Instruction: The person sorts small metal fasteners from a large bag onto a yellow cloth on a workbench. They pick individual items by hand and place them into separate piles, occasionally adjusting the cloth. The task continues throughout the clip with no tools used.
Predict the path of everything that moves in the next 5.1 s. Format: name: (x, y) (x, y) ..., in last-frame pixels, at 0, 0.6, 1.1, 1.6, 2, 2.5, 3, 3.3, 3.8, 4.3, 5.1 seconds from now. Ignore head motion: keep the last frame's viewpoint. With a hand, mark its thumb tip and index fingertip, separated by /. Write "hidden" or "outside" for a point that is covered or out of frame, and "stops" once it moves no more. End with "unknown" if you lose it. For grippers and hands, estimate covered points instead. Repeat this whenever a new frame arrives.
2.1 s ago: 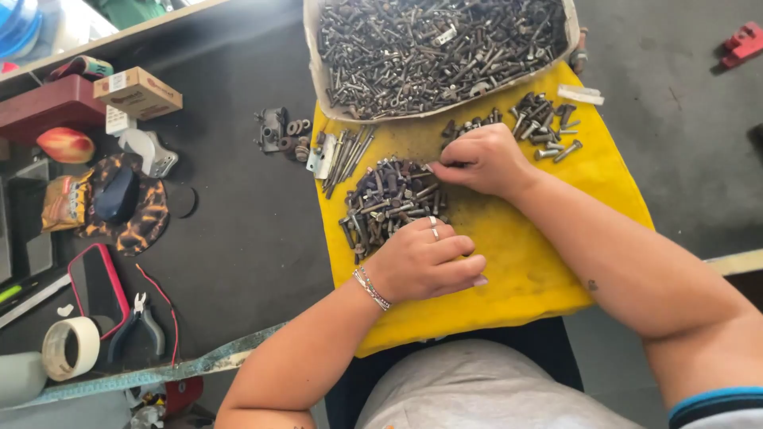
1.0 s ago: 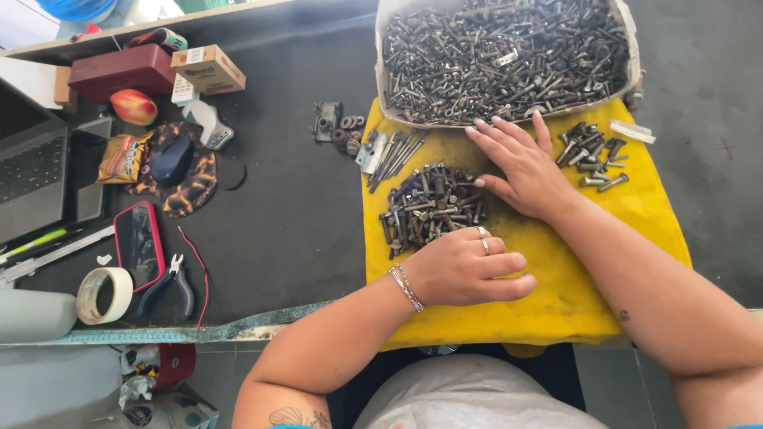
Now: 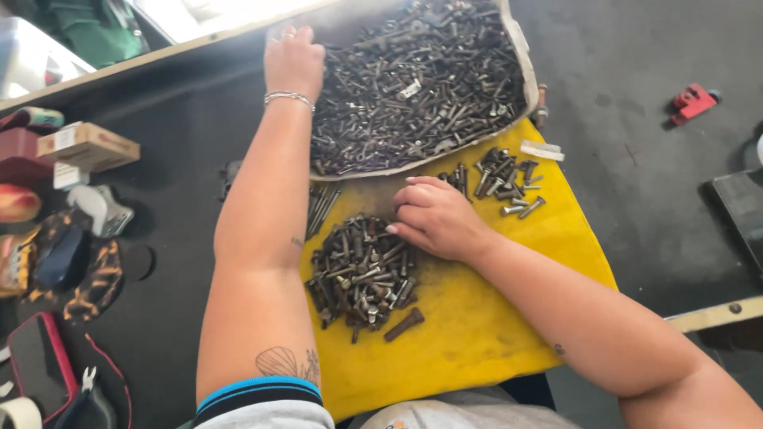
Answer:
left hand: (322, 65)/(314, 61) (437, 185)/(421, 181) (444, 186)/(430, 169) (320, 96)/(317, 86) (325, 103)/(318, 88) (354, 96)/(336, 74) (436, 121)/(444, 108) (432, 125)/(431, 111) (451, 159)/(457, 156) (409, 179)/(409, 163) (312, 251)/(309, 229)
right hand: (390, 228)/(404, 222) (385, 347)/(381, 320) (385, 345)/(381, 317) (393, 308)/(378, 283) (392, 304)/(378, 278) (394, 301)/(380, 276) (392, 295)/(380, 271) (388, 313)/(378, 289) (388, 309)/(376, 285) (389, 301)/(377, 277) (460, 185)/(466, 164)

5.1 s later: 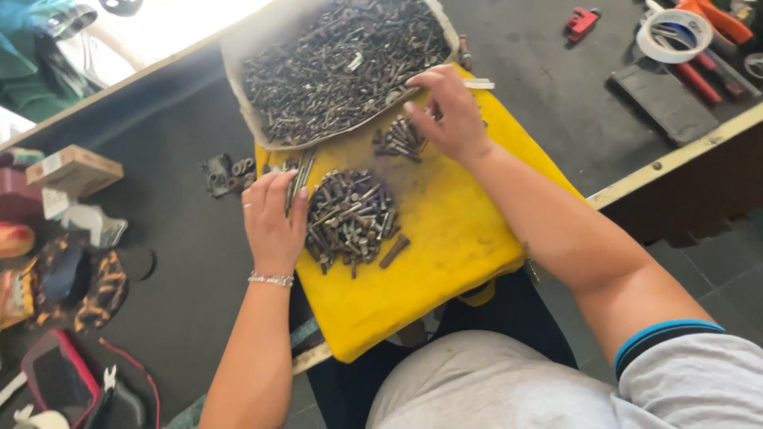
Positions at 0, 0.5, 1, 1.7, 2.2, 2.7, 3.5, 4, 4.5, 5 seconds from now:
left hand: (301, 190)/(294, 174) (215, 188)/(183, 175) (238, 183)/(196, 172) (249, 183)/(224, 170) (254, 181)/(256, 179) (285, 183)/(279, 175) (272, 199)/(300, 201) (270, 203)/(294, 202) (265, 196)/(295, 198) (265, 194)/(289, 192)
right hand: (411, 105)/(411, 85) (417, 84)/(415, 69) (415, 84)/(414, 71) (414, 88)/(415, 74) (419, 88)/(419, 72) (433, 72)/(431, 63) (430, 75)/(428, 64) (396, 70)/(407, 40) (405, 68)/(420, 41) (367, 71)/(377, 10)

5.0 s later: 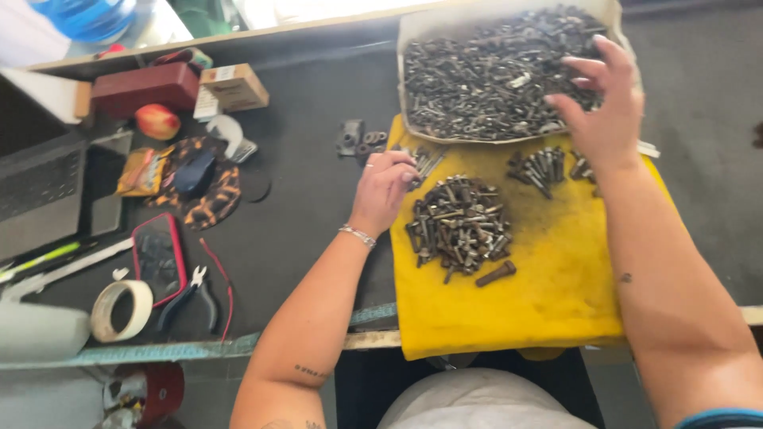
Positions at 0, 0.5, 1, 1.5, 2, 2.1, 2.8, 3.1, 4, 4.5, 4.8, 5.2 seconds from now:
short dark bolt: hidden (536, 111) (496, 157) (458, 200) hidden hidden hidden hidden hidden hidden hidden hidden
left hand: (408, 175)/(419, 180) (405, 170)/(417, 179) (408, 172)/(418, 181) (413, 174)/(423, 180) (427, 186)/(439, 174) (428, 186)/(440, 175) (427, 185)/(436, 172) (432, 188)/(439, 171) (451, 346)/(472, 330) (483, 365)/(499, 350) (494, 364)/(498, 333) (496, 278)/(506, 238)
right hand: (549, 96)/(599, 44) (539, 116)/(594, 81) (501, 158)/(512, 102) (464, 205)/(444, 159) (576, 94)/(569, 96) (637, 65)/(627, 61) (716, 86)/(622, 47) (684, 101)/(603, 61) (570, 338)/(565, 318) (606, 356)/(612, 332) (588, 351)/(583, 322) (700, 231)/(682, 177)

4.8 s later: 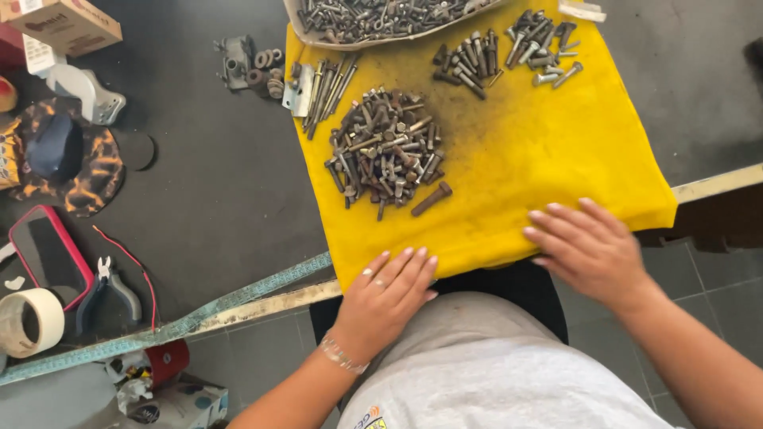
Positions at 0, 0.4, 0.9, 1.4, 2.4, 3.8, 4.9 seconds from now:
small metal washer: hidden hidden hidden hidden hidden outside (253, 24)
left hand: (436, 292)/(436, 261) (418, 207)/(415, 160) (362, 104)/(353, 56) (369, 106)/(372, 78) (372, 104)/(376, 81) outside (251, 25)/(250, 26)
right hand: (532, 258)/(524, 231) (634, 110)/(615, 38) outside (481, 7)/outside (466, 24)/outside (474, 10)/outside (475, 6)/outside

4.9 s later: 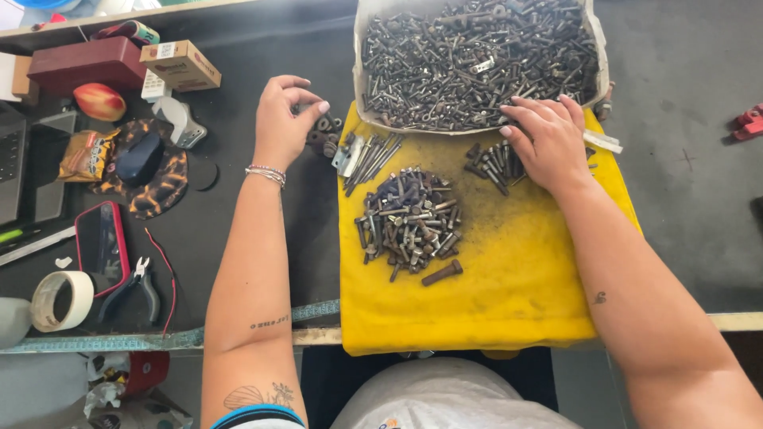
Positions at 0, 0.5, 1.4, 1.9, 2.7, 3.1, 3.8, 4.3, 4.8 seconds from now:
left hand: (324, 105)/(322, 104) (369, 144)/(364, 148) (372, 107)/(371, 95) (452, 88)/(454, 80) (444, 77)/(440, 72) (458, 79)/(462, 68) (488, 99)/(488, 99) (481, 101)/(485, 89) (495, 95)/(497, 84)
right hand: (505, 125)/(504, 110) (503, 126)/(502, 109) (504, 126)/(503, 111) (564, 91)/(550, 92) (564, 91)/(548, 101) (562, 90)/(546, 100) (573, 88)/(549, 97) stops

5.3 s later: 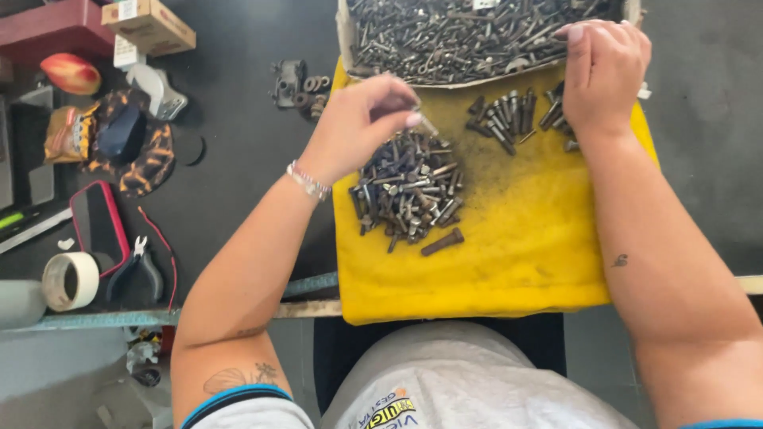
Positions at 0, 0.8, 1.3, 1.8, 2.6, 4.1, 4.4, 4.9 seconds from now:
long steel bolt: hidden hidden hidden hidden (537, 31) (576, 72) (565, 92) hidden
left hand: (416, 117)/(417, 106) (366, 132)/(384, 124) (387, 157)/(391, 139) (387, 161)/(393, 145) (379, 154)/(385, 139) (379, 153)/(391, 142) stops
right hand: (584, 29)/(558, 37) (573, 36)/(553, 45) (617, 15)/(614, 3) (532, 38)/(558, 24) (537, 30)/(539, 26) (580, 50)/(584, 53) (575, 81)/(581, 78) (528, 43)/(525, 40)

